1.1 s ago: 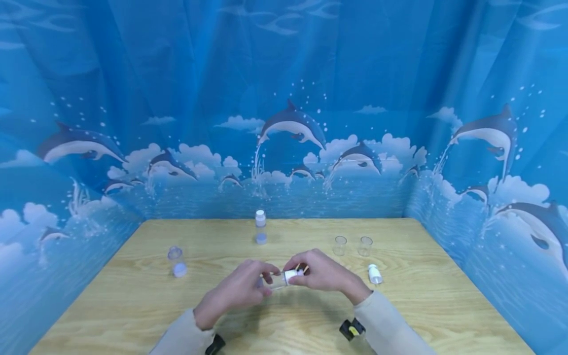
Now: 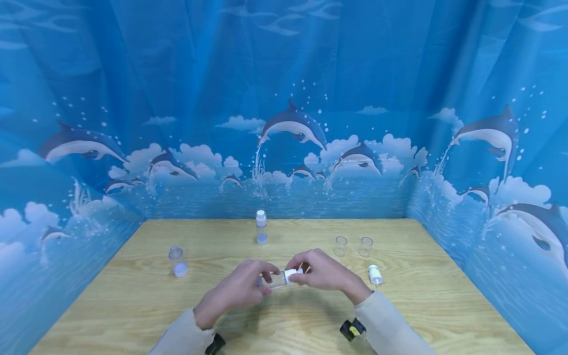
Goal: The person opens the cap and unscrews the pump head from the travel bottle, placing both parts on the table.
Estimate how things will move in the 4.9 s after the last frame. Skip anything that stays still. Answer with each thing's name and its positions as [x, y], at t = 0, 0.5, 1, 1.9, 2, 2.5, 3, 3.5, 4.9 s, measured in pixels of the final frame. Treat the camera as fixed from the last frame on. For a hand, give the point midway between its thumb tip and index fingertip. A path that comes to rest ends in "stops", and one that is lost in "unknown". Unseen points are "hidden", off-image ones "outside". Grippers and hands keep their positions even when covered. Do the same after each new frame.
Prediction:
right hand: [285, 277] [288, 279] [287, 280] [287, 268] [288, 268] [286, 271] [286, 270] stops

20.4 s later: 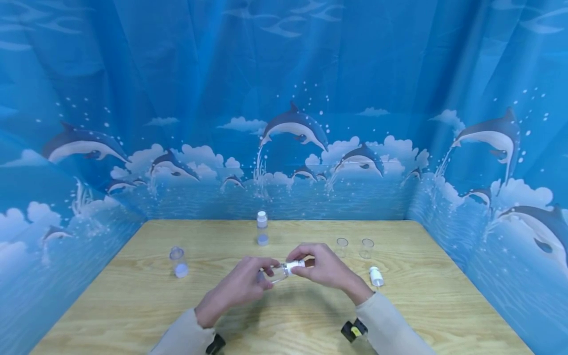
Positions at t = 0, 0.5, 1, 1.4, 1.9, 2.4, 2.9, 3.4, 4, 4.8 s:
white pump head: [295, 267] [294, 266] [293, 267] [293, 266] [294, 265] [298, 262] [304, 257] [312, 257] [318, 256] [334, 259]
right hand: [288, 268] [287, 262] [289, 265] [288, 267] [289, 268] [293, 265] [298, 260] [305, 258] [310, 258] [327, 259]

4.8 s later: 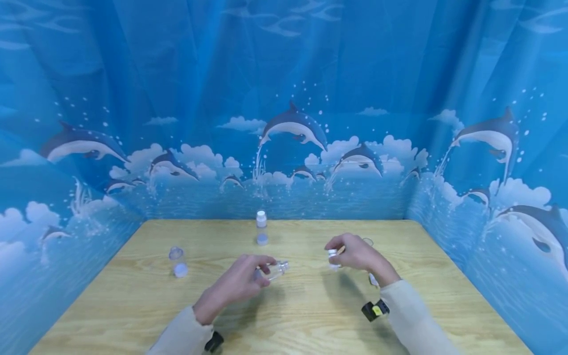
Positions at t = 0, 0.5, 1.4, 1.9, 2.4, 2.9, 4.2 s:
white pump head: [334, 258] [346, 267] [346, 276] stops
right hand: [327, 258] [339, 266] [341, 274] stops

